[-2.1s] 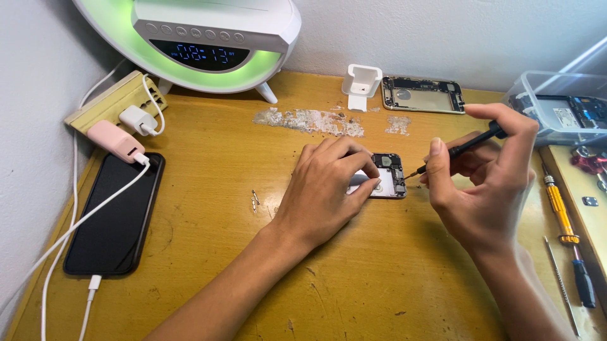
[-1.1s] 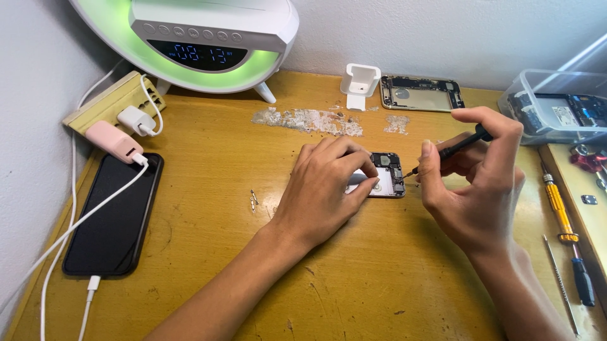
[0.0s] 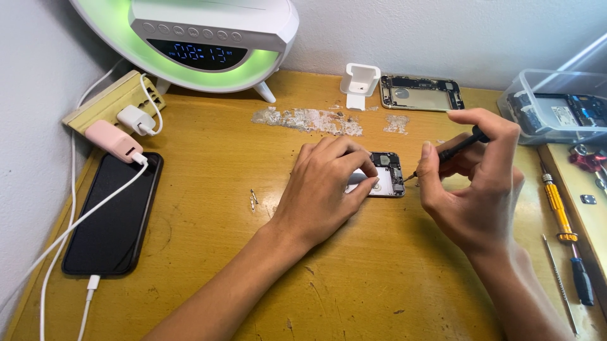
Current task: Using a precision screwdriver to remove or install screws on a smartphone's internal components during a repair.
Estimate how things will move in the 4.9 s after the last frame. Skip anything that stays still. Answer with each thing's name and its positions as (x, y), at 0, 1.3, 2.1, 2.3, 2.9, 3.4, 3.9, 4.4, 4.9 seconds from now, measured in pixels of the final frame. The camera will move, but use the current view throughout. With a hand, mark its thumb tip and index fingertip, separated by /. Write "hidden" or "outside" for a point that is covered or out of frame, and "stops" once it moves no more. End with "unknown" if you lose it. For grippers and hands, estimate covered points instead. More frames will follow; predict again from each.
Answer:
right hand: (427, 146)/(457, 118) (418, 146)/(454, 119) (410, 148)/(457, 122) (410, 147)/(457, 123) (414, 146)/(460, 121) stops

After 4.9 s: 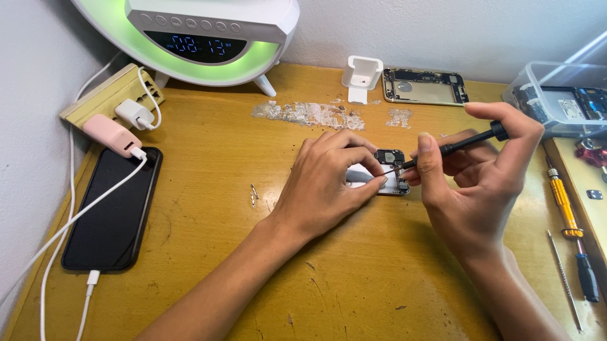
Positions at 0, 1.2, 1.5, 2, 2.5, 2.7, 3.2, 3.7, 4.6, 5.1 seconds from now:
black precision screwdriver: (446, 150) (447, 149) (454, 148) (455, 151) (452, 151) (451, 151) (451, 151) (448, 155) (440, 161) (439, 157)
right hand: (421, 137)/(470, 116) (424, 137)/(470, 115) (431, 136)/(474, 113) (437, 135)/(464, 116) (437, 137)/(461, 116) (434, 137)/(458, 118) (434, 136)/(458, 117) (410, 143)/(456, 123) (456, 135)/(453, 110) (419, 149)/(464, 122)

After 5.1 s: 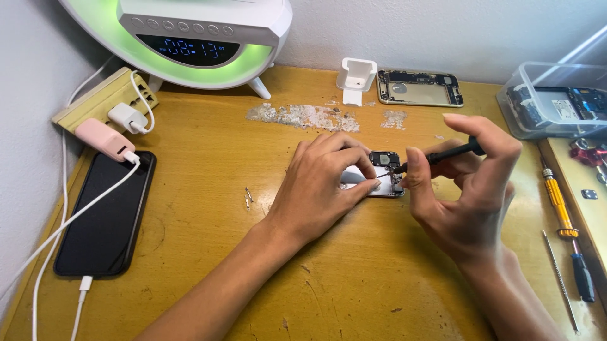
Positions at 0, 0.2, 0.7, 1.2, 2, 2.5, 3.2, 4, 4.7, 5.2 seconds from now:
black precision screwdriver: (432, 158) (432, 159) (430, 160) (431, 160) (450, 157) (444, 158) (449, 152) (427, 169) (462, 127) (440, 137)
left hand: (375, 183)/(370, 180) (375, 183)/(371, 180) (374, 184)/(371, 180) (375, 186)/(371, 179) (376, 184)/(371, 176) (376, 184)/(370, 177) (375, 183)/(371, 178) (375, 183)/(370, 178) (340, 118)/(347, 135) (274, 99)/(304, 127)
right hand: (413, 151)/(456, 123) (411, 151)/(456, 128) (407, 152)/(453, 127) (408, 152)/(451, 130) (437, 138)/(461, 120) (430, 143)/(449, 123) (437, 137)/(433, 119) (435, 131)/(427, 129) (394, 162)/(401, 132) (371, 195)/(391, 152)

